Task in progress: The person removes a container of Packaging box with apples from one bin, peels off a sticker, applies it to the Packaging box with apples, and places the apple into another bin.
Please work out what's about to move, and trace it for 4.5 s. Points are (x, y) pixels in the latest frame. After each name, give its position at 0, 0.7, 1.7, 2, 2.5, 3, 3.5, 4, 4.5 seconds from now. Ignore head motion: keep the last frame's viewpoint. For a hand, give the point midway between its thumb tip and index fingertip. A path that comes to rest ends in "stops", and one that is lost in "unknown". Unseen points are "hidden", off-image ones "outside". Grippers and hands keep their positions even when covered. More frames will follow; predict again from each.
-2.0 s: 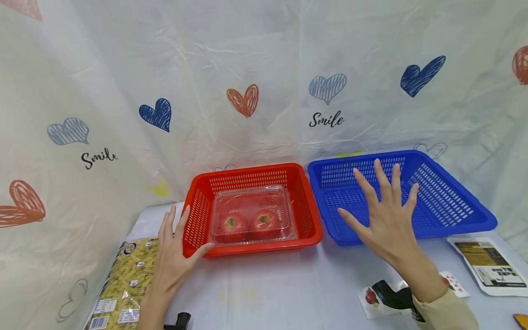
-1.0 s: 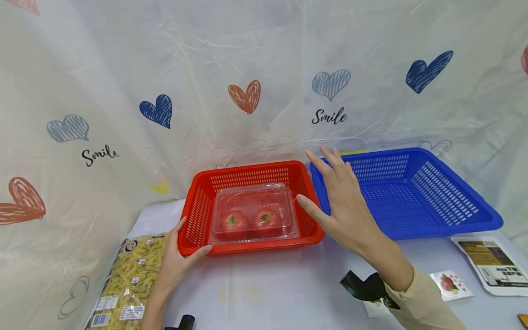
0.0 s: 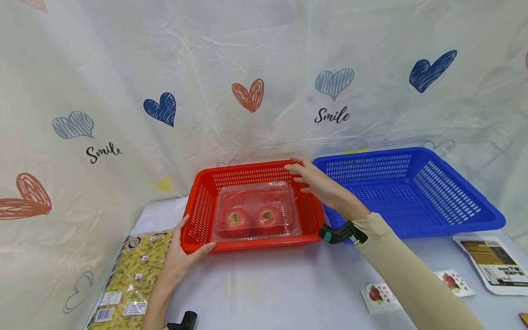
clear plastic box with two apples: (256, 212) (256, 212) (251, 211) (251, 211) (251, 211) (251, 211) (249, 210) (246, 210) (242, 209)
right hand: (296, 161) (286, 186) (289, 193) (282, 196) (285, 197) (281, 196) (279, 193) (280, 189) (277, 187)

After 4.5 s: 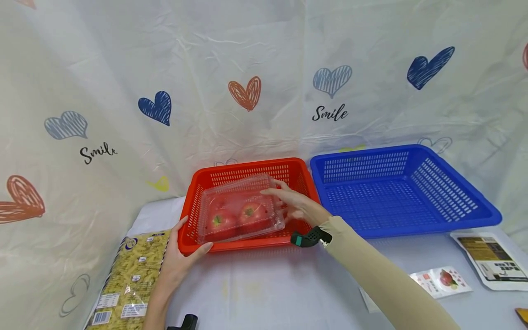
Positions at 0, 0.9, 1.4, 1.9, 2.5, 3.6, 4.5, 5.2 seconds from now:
clear plastic box with two apples: (240, 209) (243, 203) (252, 197) (247, 246) (267, 298) (285, 298) (284, 295) (283, 293)
left hand: (204, 229) (204, 229) (204, 229) (194, 224) (204, 230) stops
right hand: (275, 186) (282, 187) (300, 182) (302, 213) (319, 262) (329, 276) (330, 270) (330, 268)

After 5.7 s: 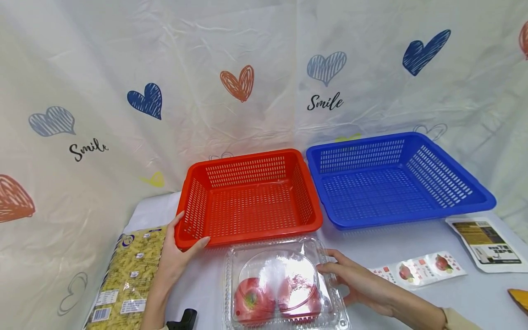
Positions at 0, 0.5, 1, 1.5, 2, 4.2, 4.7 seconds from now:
left hand: (201, 225) (200, 226) (197, 238) (208, 265) (238, 272) unknown
right hand: (326, 260) (331, 257) (335, 251) (344, 250) (359, 253) (417, 274) (419, 276)

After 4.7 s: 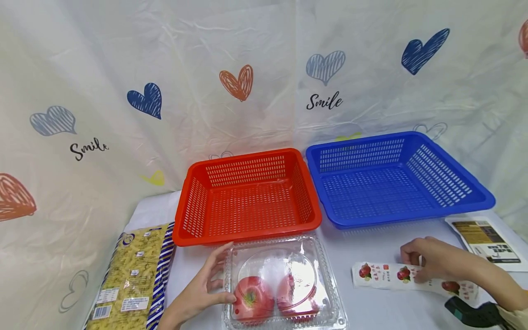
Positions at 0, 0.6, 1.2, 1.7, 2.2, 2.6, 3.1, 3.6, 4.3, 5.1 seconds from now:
white strip of fruit stickers: (412, 277) (386, 262) (316, 205) (289, 195) (284, 202) (276, 209) (271, 213) (264, 213) (260, 215) (255, 219)
single apple label sticker: (374, 272) (352, 248) (309, 176) (284, 157) (280, 166) (274, 171) (267, 179) (266, 180) (267, 180) (272, 182)
left hand: (240, 268) (240, 267) (240, 267) (240, 267) (225, 260) (236, 220) (263, 197) (263, 198) (267, 206) (273, 207)
right hand: (418, 275) (394, 262) (335, 213) (299, 201) (295, 206) (291, 212) (283, 219) (279, 222) (285, 222) (285, 203)

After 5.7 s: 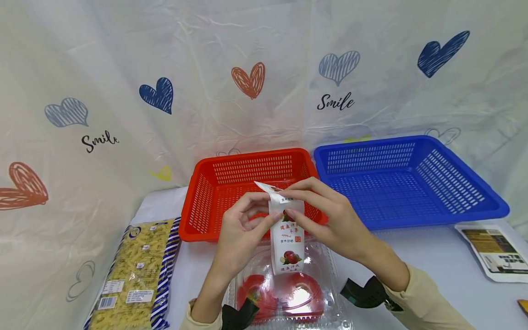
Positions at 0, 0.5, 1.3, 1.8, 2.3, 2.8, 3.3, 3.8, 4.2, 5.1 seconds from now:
white strip of fruit stickers: (286, 225) (286, 227) (279, 231) (283, 231) (282, 237) (260, 247) (220, 262) (209, 285) stops
single apple label sticker: (276, 192) hidden hidden (289, 200) (297, 196) (296, 198) (300, 202) (303, 206) (303, 209) (301, 212)
left hand: (285, 209) (285, 210) (284, 211) (284, 212) (273, 222) (240, 224) (206, 246) (207, 271) (212, 277) (210, 276)
right hand: (293, 207) (293, 209) (293, 207) (301, 205) (315, 196) (321, 194) (324, 196) (326, 201) (326, 202) (324, 205)

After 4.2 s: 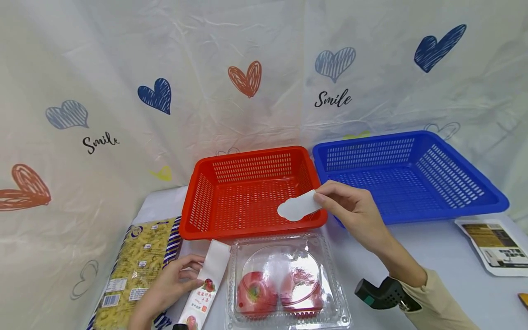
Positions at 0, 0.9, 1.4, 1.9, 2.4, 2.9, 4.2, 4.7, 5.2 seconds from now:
white strip of fruit stickers: (205, 284) (205, 283) (205, 284) (174, 312) stops
single apple label sticker: (299, 206) (298, 209) (299, 209) (293, 214) (277, 220) (268, 225) (277, 238) (277, 248) (279, 261)
left hand: (212, 275) (210, 273) (211, 272) (214, 262) (258, 234) (270, 223) (274, 233) (275, 242) (276, 253)
right hand: (322, 199) (320, 202) (320, 202) (315, 209) (297, 219) (282, 238) (290, 228) (289, 239) (289, 250)

